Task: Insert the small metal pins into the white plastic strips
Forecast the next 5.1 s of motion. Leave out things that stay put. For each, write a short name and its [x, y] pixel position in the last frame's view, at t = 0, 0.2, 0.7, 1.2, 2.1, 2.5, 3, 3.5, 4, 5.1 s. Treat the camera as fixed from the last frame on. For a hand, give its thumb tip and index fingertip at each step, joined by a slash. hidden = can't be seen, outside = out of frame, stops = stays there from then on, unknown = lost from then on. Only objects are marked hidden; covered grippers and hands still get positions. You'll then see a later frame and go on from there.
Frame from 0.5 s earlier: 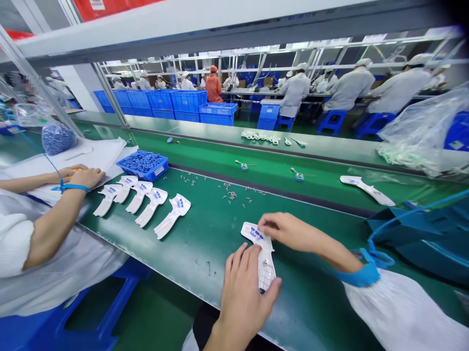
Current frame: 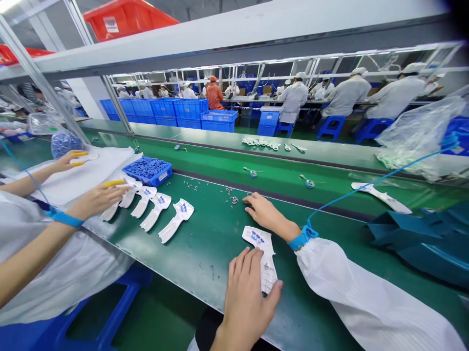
white plastic strip with blue print: [264, 253] [265, 254] [263, 256] [265, 254] [265, 253] [265, 250] [253, 235] [378, 192] stops
white plastic strip with blue print: hidden [196, 236] [196, 236] [196, 236] [196, 236] [196, 236] [196, 236] [195, 238] [255, 252] [283, 273]
left hand: [276, 282]/[266, 252] [276, 283]/[268, 253] [266, 271]/[263, 253] [261, 269]/[267, 267] [277, 283]/[269, 255] [277, 282]/[268, 255] [267, 271]/[252, 240] [215, 256]/[214, 240] [260, 286]/[261, 259] [273, 306]/[295, 290]
right hand: [249, 208]/[244, 204] [250, 207]/[245, 207] [266, 242]/[267, 250] [267, 265]/[267, 272] [275, 264]/[281, 275] [273, 264]/[275, 261] [256, 238]/[262, 239] [274, 200]/[268, 198] [278, 217]/[272, 214] [289, 265]/[284, 264]

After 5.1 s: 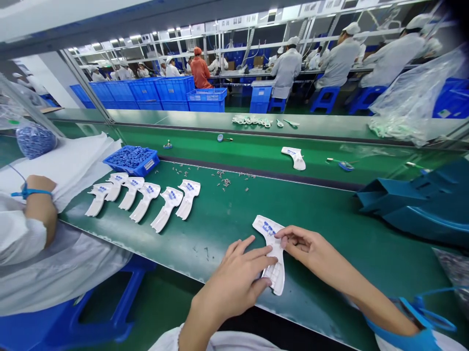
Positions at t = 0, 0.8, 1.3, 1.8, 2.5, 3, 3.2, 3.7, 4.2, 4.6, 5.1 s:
white plastic strip with blue print: [273, 249] [263, 239] [264, 239] [259, 237] [260, 239] [264, 239] [262, 235] [261, 234] [261, 227] [263, 177] [287, 145]
left hand: [264, 279]/[284, 262] [283, 279]/[267, 237] [283, 278]/[267, 237] [276, 270]/[259, 236] [265, 206]/[268, 201] [268, 218]/[267, 209] [271, 256]/[261, 224] [274, 264]/[259, 228] [270, 256]/[256, 222] [254, 242]/[244, 211] [213, 222]/[210, 207]
right hand: [279, 240]/[275, 240] [267, 248]/[262, 246] [270, 248]/[266, 243] [248, 190]/[244, 187] [272, 204]/[271, 208] [273, 209]/[275, 213] [270, 242]/[277, 245] [266, 245]/[272, 247] [261, 242]/[261, 241] [266, 186]/[262, 191] [255, 180]/[251, 178]

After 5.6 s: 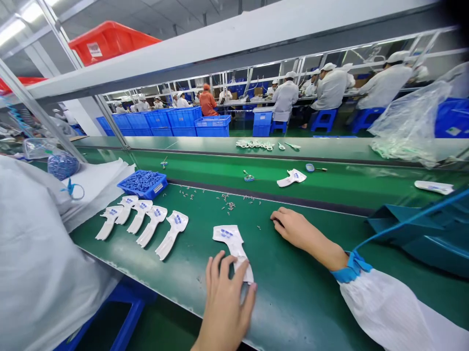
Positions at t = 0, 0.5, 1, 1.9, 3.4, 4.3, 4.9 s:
white plastic strip with blue print: [234, 248] [252, 257] [252, 258] [253, 257] [252, 259] [255, 259] [252, 256]
left hand: [244, 282]/[248, 262] [250, 274]/[253, 261] [252, 268]/[256, 270] [268, 286]/[252, 253] [273, 292]/[253, 253] [276, 296]/[259, 257] [272, 292]/[256, 254]
right hand: [275, 221]/[271, 221] [268, 244]/[262, 245] [255, 258]/[249, 256] [259, 259]/[259, 257] [263, 263]/[270, 272] [266, 262]/[272, 270] [258, 253]/[261, 253]

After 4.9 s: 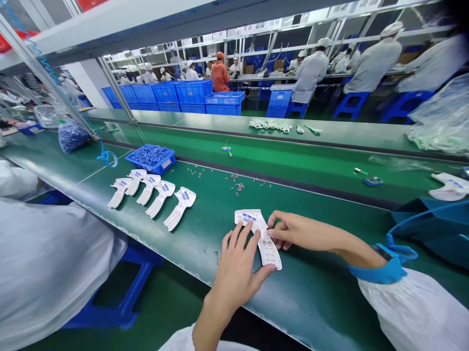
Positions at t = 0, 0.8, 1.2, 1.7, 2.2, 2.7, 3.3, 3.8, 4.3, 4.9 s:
white plastic strip with blue print: [262, 235] [259, 212] [350, 175] stops
white plastic strip with blue print: [181, 206] [181, 206] [181, 206] [226, 219] [248, 226] [256, 237] [253, 233] [253, 233] [256, 236] [256, 236]
left hand: [277, 268]/[264, 233] [263, 250]/[254, 221] [220, 228]/[218, 212] [232, 246]/[241, 239] [252, 260]/[263, 253] [253, 258]/[259, 247] [247, 251]/[247, 253] [245, 251]/[250, 250] [220, 238]/[224, 231] [238, 241]/[239, 236]
right hand: [266, 233]/[269, 233] [268, 221]/[268, 221] [282, 187]/[277, 182] [278, 193]/[280, 194] [313, 182]/[308, 181] [259, 233]/[253, 228] [248, 247]/[246, 244] [249, 242]/[252, 248] [262, 231]/[257, 234] [254, 235]/[249, 238]

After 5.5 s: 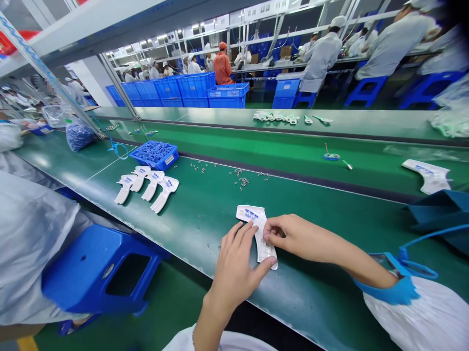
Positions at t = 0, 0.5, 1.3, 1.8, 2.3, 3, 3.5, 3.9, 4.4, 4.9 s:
white plastic strip with blue print: [260, 232] [259, 230] [255, 235] [250, 240] [249, 241] [248, 244] [235, 238] [256, 168] [363, 160] [363, 160]
white plastic strip with blue print: [166, 192] [166, 192] [166, 192] [166, 192] [166, 192] [166, 192] [166, 192] [166, 192] [166, 192] [178, 202]
white plastic strip with blue print: [152, 182] [152, 182] [152, 182] [152, 182] [152, 182] [152, 182] [152, 182] [152, 182] [152, 182] [163, 189]
left hand: [271, 259]/[261, 228] [273, 263]/[264, 228] [275, 266]/[261, 231] [278, 268]/[261, 231] [276, 267]/[261, 231] [275, 266]/[261, 231] [269, 259]/[256, 227] [262, 254]/[249, 220] [182, 204]/[176, 193] [173, 198]/[158, 190]
right hand: [267, 237]/[272, 246] [266, 235]/[267, 235] [267, 182]/[264, 184] [266, 224]/[272, 232] [263, 237]/[272, 248] [265, 236]/[270, 236] [254, 240]/[263, 242] [286, 179]/[282, 180] [262, 184]/[256, 179] [275, 182]/[270, 182]

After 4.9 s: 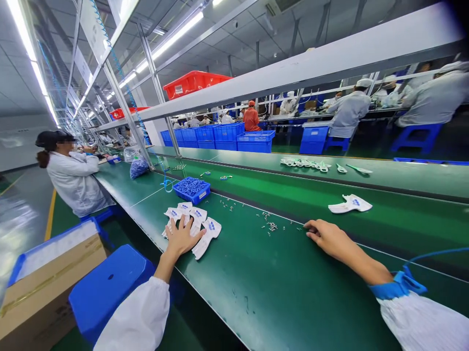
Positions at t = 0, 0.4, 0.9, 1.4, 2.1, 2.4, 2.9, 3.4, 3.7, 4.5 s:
white plastic strip with blue print: [208, 235] [250, 263] [282, 285] stops
white plastic strip with blue print: [196, 219] [230, 240] [248, 245] stops
white plastic strip with blue print: [184, 211] [212, 226] [224, 234] stops
white plastic strip with blue print: [171, 217] [198, 236] [209, 247] stops
left hand: [205, 230]/[192, 220] [241, 254]/[221, 236] [265, 289]/[266, 274] [282, 288]/[284, 278] [298, 315]/[287, 278] [303, 322]/[289, 280] [300, 318]/[287, 280] [299, 318]/[287, 282] stops
right hand: [310, 232]/[304, 231] [320, 240]/[315, 238] [330, 252]/[324, 249] [294, 271]/[291, 267] [287, 287]/[295, 302] [288, 287]/[294, 297] [307, 263]/[306, 264] [331, 263]/[325, 265] [300, 284]/[301, 289] [295, 297]/[298, 303]

